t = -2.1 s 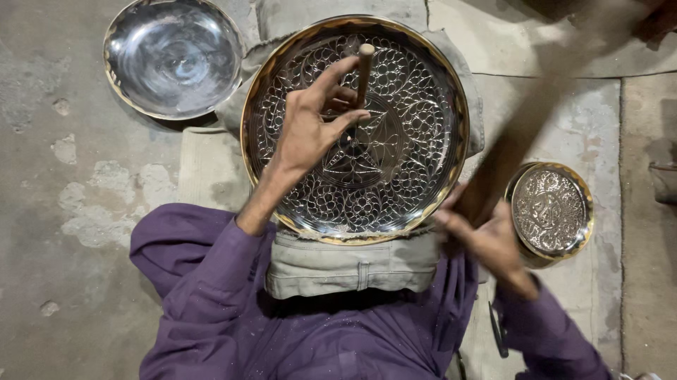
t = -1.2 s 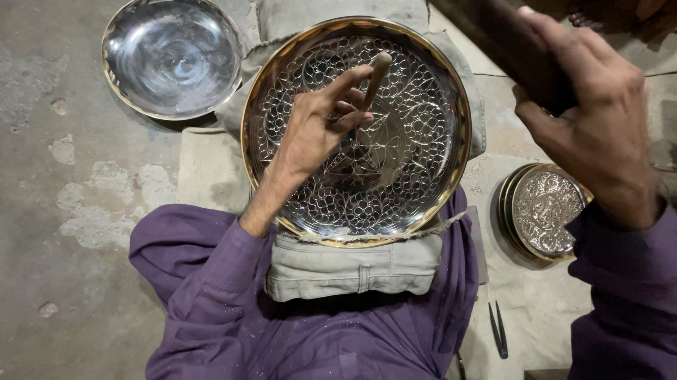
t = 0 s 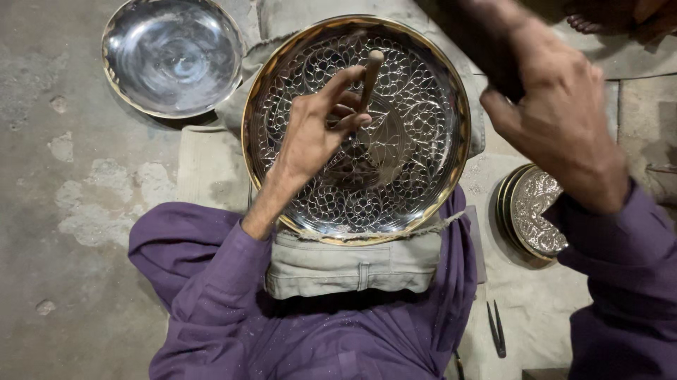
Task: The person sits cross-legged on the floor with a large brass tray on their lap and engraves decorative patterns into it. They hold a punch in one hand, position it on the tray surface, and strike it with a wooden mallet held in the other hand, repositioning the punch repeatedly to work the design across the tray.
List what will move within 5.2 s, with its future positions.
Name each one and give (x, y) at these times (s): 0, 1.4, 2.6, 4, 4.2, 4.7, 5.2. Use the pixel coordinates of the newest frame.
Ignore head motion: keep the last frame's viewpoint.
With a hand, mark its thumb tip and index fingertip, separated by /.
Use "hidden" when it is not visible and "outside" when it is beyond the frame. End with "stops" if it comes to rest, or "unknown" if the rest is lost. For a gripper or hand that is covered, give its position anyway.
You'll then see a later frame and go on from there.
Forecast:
slim engraving punch: (368, 85) (366, 107) (365, 111) (400, 114) (414, 130) (418, 146) (419, 152)
flat wooden mallet stick: (481, 37) (467, 61) (445, 59) (513, 107) (508, 135) (485, 156) (494, 178)
left hand: (364, 110)/(369, 74) (360, 129)/(366, 88) (368, 135)/(368, 94) (383, 131)/(408, 101) (385, 139)/(417, 123) (394, 138)/(425, 139) (392, 141)/(423, 143)
right hand: (499, 80)/(491, 15) (492, 110)/(496, 43) (473, 101)/(474, 30) (491, 175)/(506, 150) (479, 200)/(491, 178) (465, 207)/(479, 185) (467, 201)/(481, 190)

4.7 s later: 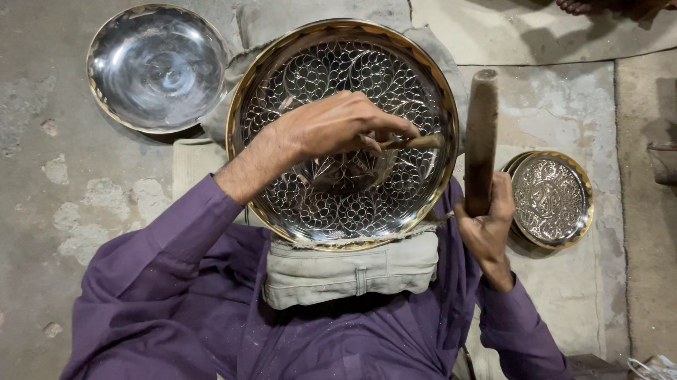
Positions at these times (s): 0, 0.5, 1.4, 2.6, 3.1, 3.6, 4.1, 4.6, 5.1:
slim engraving punch: (410, 144) (412, 149) (408, 150) (395, 122) (394, 136) (396, 140) (394, 147) stops
flat wooden mallet stick: (480, 148) (492, 169) (464, 158) (481, 151) (470, 151) (484, 167) (510, 173) (494, 180) (453, 173)
left hand: (386, 137)/(418, 136) (385, 139)/(416, 140) (373, 134)/(406, 139) (369, 134)/(398, 116) (360, 142)/(397, 127) (364, 133)/(400, 126) (361, 138)/(399, 132) (361, 138)/(396, 135) (359, 134)/(392, 135)
right hand: (464, 200)/(476, 177) (466, 194)/(479, 182) (459, 204)/(468, 189) (464, 206)/(472, 185) (459, 207)/(470, 183) (462, 200)/(473, 185) (461, 205)/(473, 185) (464, 209)/(472, 193) (466, 215)/(472, 192)

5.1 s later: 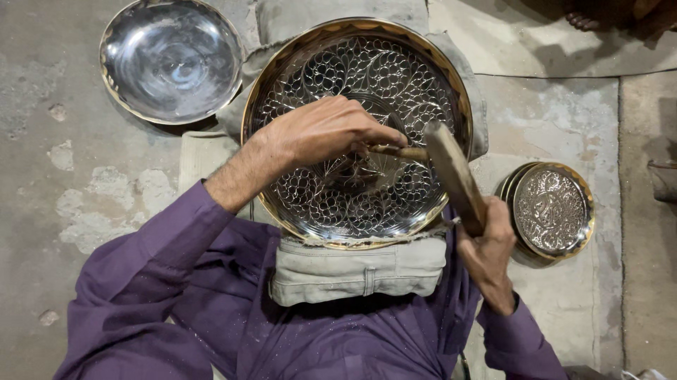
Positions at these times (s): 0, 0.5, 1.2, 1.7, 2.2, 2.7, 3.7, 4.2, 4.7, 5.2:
slim engraving punch: (402, 152) (398, 149) (324, 85) (321, 97) (322, 102) (322, 99) (326, 96) stops
flat wooden mallet stick: (457, 179) (477, 177) (509, 121) (427, 43) (404, 10) (382, 5) (391, 0) (369, 6) (381, 8) (372, 19)
left hand: (368, 136)/(401, 139) (367, 143)/(399, 138) (343, 115)/(310, 69) (340, 115)/(317, 83) (341, 115)/(320, 91) (342, 114)/(320, 86) (344, 113)/(324, 89) (345, 115)/(314, 84) (345, 117)/(317, 85) (347, 117)/(328, 94)
right hand: (468, 222)/(476, 199) (474, 217)/(482, 208) (491, 188)/(512, 164) (505, 84)/(492, 12) (472, 33)/outside (462, 21)/outside (454, 20)/outside (435, 23)/outside (448, 24)/outside (448, 36)/outside

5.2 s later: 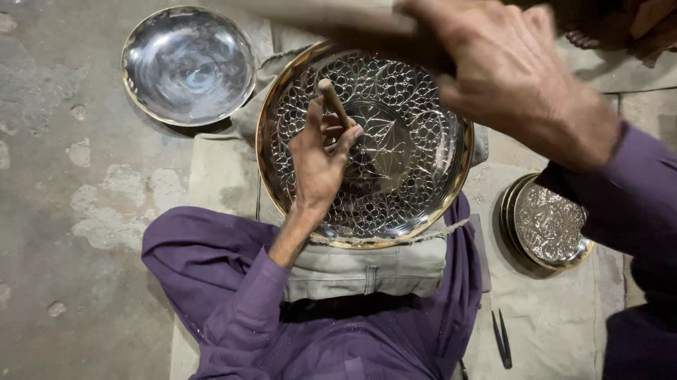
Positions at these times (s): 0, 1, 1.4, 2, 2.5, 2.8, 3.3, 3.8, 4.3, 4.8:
slim engraving punch: (336, 106) (386, 102) (405, 116) (408, 119) (407, 117) (405, 119) (404, 120) (403, 120) (375, 117) (395, 128)
flat wooden mallet stick: (381, 32) (512, 66) (506, 99) (496, 107) (497, 104) (538, 101) (518, 101) (515, 103) (493, 97) (523, 100)
left hand: (354, 124)/(336, 102) (380, 123)/(389, 89) (380, 132)/(408, 107) (382, 135)/(415, 111) (380, 131)/(410, 111) (378, 136)/(409, 111) (376, 139)/(407, 114) (374, 139)/(404, 115) (364, 133)/(378, 105) (369, 146)/(402, 113)
right hand: (452, 49)/(413, 12) (499, 123)/(521, 87) (494, 167)/(518, 132) (498, 166)/(516, 131) (492, 164)/(508, 126) (497, 154)/(511, 128) (487, 166)/(504, 128) (483, 170)/(497, 128) (488, 173)/(516, 133) (482, 178)/(509, 144)

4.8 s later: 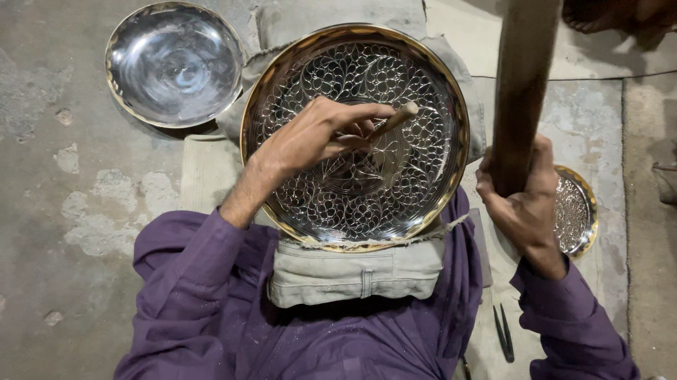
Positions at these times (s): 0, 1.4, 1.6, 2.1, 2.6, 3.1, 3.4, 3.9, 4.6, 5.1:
slim engraving punch: (390, 123) (387, 130) (387, 130) (345, 103) (335, 118) stops
flat wooden mallet stick: (521, 90) (434, 110) (452, 117) (501, 75) (466, 45) (419, 72) (407, 71) (407, 73) (374, 34) (381, 34)
left hand: (364, 142)/(397, 108) (360, 142)/(392, 116) (358, 145)/(392, 115) (353, 127)/(342, 91) (349, 130)/(333, 103) (355, 131)/(342, 114) (356, 129)/(341, 113) (357, 128)/(347, 116) (354, 128)/(336, 110) (356, 128)/(337, 109)
right hand: (480, 173)/(507, 137) (469, 183)/(475, 149) (464, 181)/(478, 149) (482, 163)/(509, 119) (472, 113)/(503, 45) (460, 75)/(427, 32) (452, 64)/(409, 33) (449, 59)/(405, 32) (440, 55)/(412, 21) (451, 63)/(423, 23)

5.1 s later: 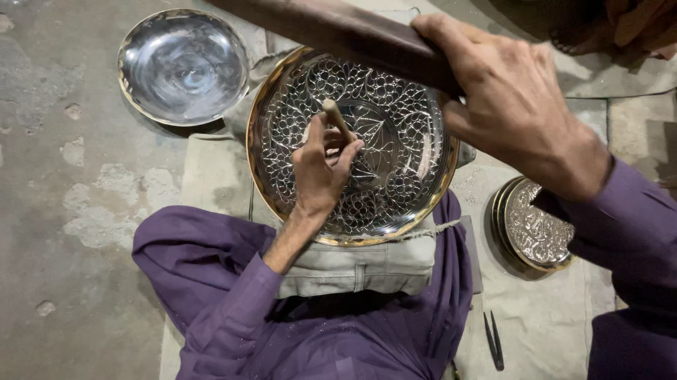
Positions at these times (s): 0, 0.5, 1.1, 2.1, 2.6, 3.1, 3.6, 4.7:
slim engraving punch: (340, 123) (337, 106) (335, 120) (342, 106) (352, 101) (351, 104) (351, 105) (360, 108)
flat wooden mallet stick: (381, 44) (442, 40) (398, 49) (411, 33) (445, 41) (515, 45) (461, 38) (449, 72)
left hand: (354, 134)/(337, 115) (354, 119)/(336, 97) (354, 126)/(333, 116) (361, 121)/(341, 98) (364, 124)/(353, 93) (361, 123)/(341, 86) (367, 127)/(349, 91) (367, 130)/(360, 94)
right hand: (445, 73)/(419, 36) (479, 83)/(470, 18) (452, 79)/(437, 23) (474, 44)/(446, 14) (500, 64)/(475, 20) (525, 78)/(532, 32) (513, 73)/(502, 17) (497, 85)/(476, 34)

